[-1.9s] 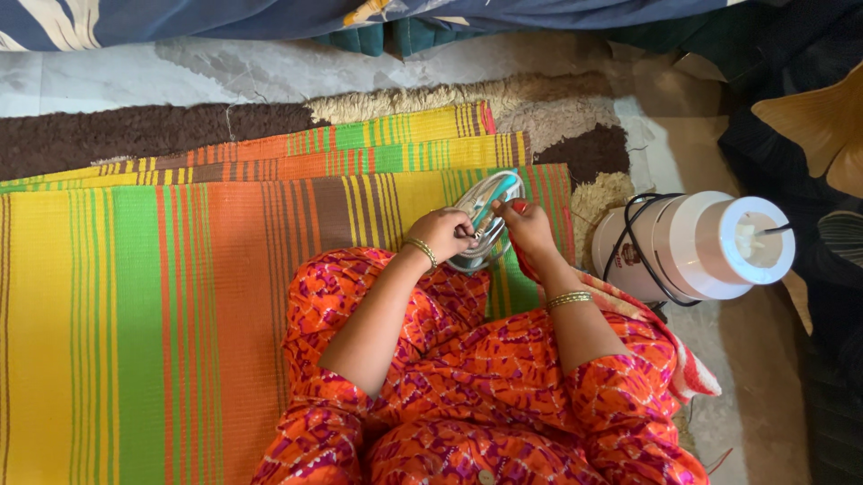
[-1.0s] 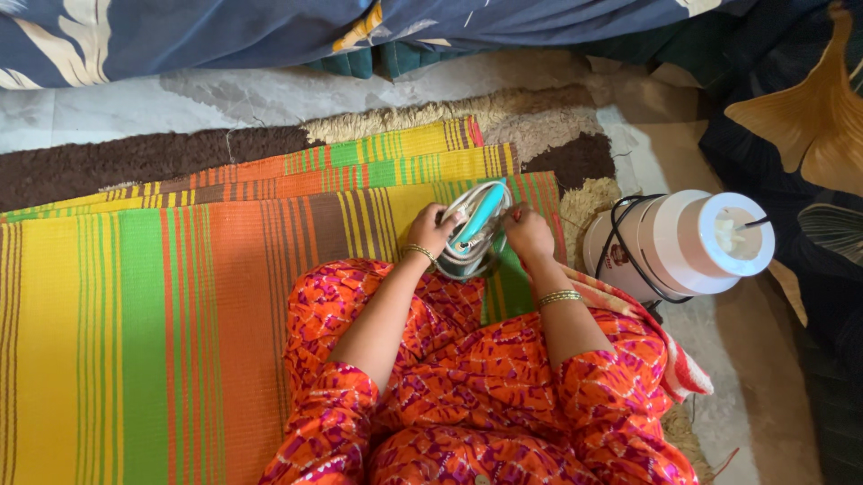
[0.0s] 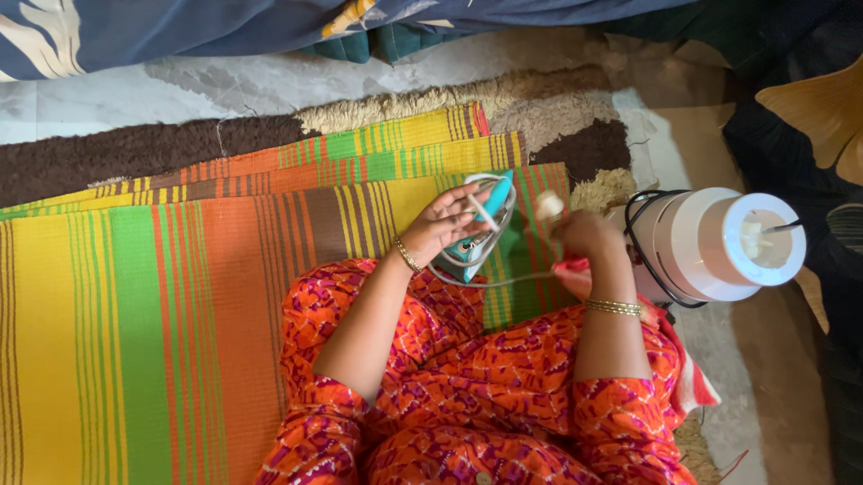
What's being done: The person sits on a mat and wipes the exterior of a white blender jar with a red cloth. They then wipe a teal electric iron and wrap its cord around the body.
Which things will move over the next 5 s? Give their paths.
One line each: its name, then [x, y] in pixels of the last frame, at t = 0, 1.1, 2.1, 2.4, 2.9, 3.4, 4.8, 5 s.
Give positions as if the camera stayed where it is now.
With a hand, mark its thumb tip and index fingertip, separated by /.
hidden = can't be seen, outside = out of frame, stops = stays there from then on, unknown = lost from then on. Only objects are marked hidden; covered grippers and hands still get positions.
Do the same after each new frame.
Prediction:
red patterned cloth: [580, 279] [593, 282] [593, 282] [593, 282] [593, 282] [593, 282] [564, 260] [570, 261]
white iron power cord: [480, 229] [470, 209] [472, 205] [473, 206] [473, 210] [472, 213] [496, 225] [494, 219]
left hand: [467, 217]/[476, 189] [467, 209]/[465, 184] [469, 238]/[477, 205] [469, 240]/[478, 209] [472, 238]/[469, 213] [461, 234]/[463, 215] [505, 291]/[522, 279] [501, 261]/[506, 257]
right hand: [545, 232]/[553, 233] [487, 232]/[483, 221] [490, 236]/[500, 222] [489, 240]/[500, 225] [486, 243]/[499, 227] [485, 244]/[500, 228] [562, 187]/[574, 158] [568, 189]/[579, 177]

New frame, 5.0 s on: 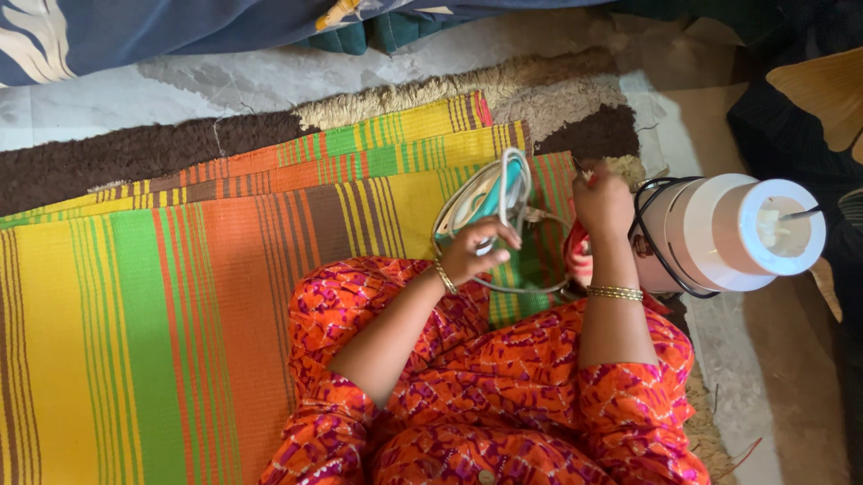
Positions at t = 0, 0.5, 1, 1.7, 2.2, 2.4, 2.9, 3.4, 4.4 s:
teal and white electric iron: [485, 205] [489, 207] [492, 207] [484, 205] [484, 204] [488, 208] [458, 208] [461, 202] [485, 181]
red patterned cloth: [577, 253] [570, 241] [570, 241] [570, 241] [570, 241] [570, 241] [570, 241] [570, 241] [547, 248]
white iron power cord: [499, 209] [475, 186] [478, 190] [389, 198] [355, 202] [355, 205] [360, 201] stops
left hand: [507, 252]/[512, 248] [456, 198]/[451, 149] [463, 195]/[454, 195] [315, 161]/[326, 157] [459, 195]/[463, 177] [473, 212]/[471, 205] [487, 245]/[482, 222] [482, 248]/[478, 234] [460, 213]/[463, 199]
right hand: [576, 175]/[587, 162] [521, 206]/[529, 189] [518, 188]/[521, 181] [484, 208]/[474, 194] [489, 196]/[487, 194] [500, 187]/[492, 189] [501, 206]/[497, 220] [498, 209]/[489, 214] [537, 179]/[538, 168]

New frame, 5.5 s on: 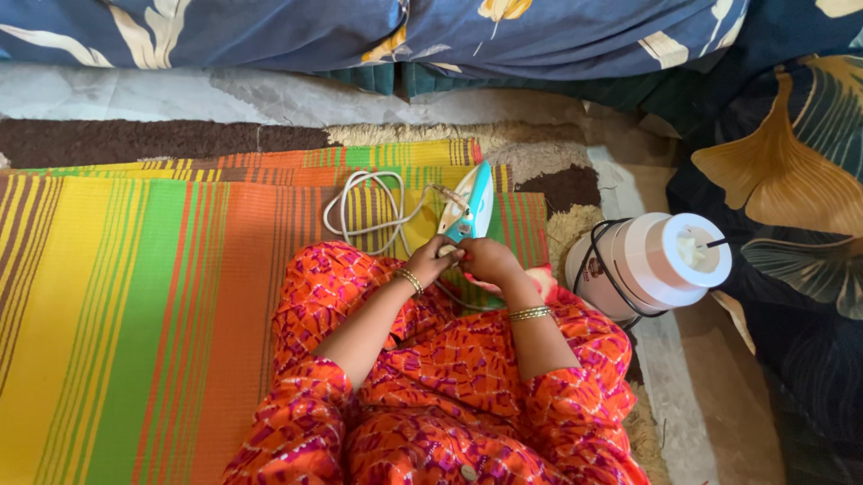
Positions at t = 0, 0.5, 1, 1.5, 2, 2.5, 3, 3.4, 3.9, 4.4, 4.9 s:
red patterned cloth: [534, 280] [524, 259] [522, 247] [577, 238] [643, 245] [548, 254] [543, 262] [597, 244] [553, 256] [573, 248] [583, 246]
white iron power cord: [374, 213] [416, 213] [427, 214] [489, 220] [428, 222] [410, 221] [455, 186] [381, 164] [454, 210] [445, 176] [396, 156]
left hand: [462, 253]/[456, 247] [378, 194]/[374, 192] [430, 237]/[414, 227] [425, 241]/[426, 244] [327, 191]/[344, 192] [505, 210]/[507, 212] [391, 177]/[406, 208] [157, 167]/[193, 173] [511, 231]/[512, 227] [391, 162]/[391, 187] [300, 154]/[315, 170]
right hand: [461, 262]/[462, 252] [508, 229]/[503, 226] [540, 196]/[536, 194] [657, 209]/[651, 198] [717, 225]/[682, 220] [552, 215]/[549, 209] [538, 229]/[533, 228] [602, 209]/[604, 197] [541, 239]/[545, 229] [584, 215]/[582, 205] [570, 216]/[572, 216]

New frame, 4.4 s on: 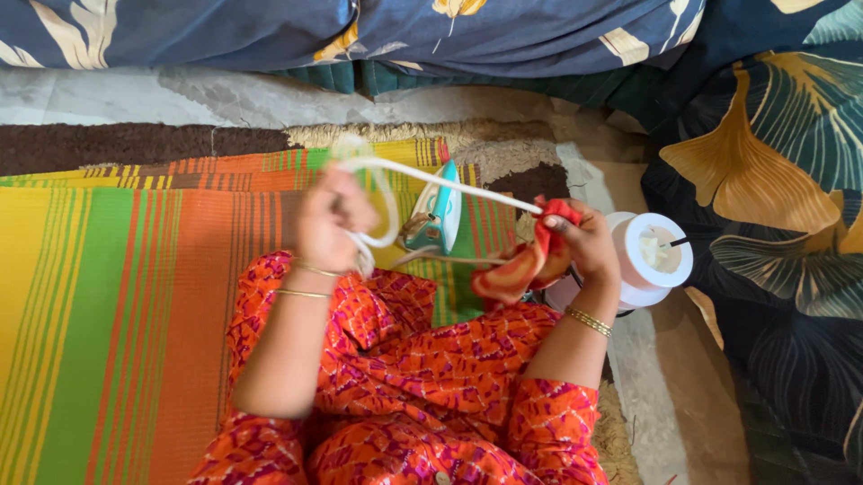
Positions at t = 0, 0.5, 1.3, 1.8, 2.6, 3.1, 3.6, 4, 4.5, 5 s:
red patterned cloth: [531, 256] [540, 254] [478, 262] [449, 248] [460, 255] stops
white iron power cord: [398, 182] [345, 161] [366, 238] [365, 204] [332, 209] [357, 229] [392, 216] [411, 214] [405, 238] [368, 233]
left hand: [334, 170]/[336, 197] [234, 162]/[251, 179] [459, 220]/[449, 230] [376, 176]/[378, 186] [314, 169]/[310, 165] [338, 196]/[337, 188] [395, 218]/[387, 199] [396, 221]/[390, 208] [395, 214]/[334, 200] [463, 272]/[456, 233]
right hand: [545, 219]/[543, 208] [532, 219]/[534, 218] [474, 231]/[473, 228] [455, 238]/[452, 235] [459, 228]/[469, 210] [415, 258]/[411, 253] [508, 200]/[510, 193] [502, 204]/[504, 204] [493, 202]/[477, 205] [487, 199]/[481, 183]

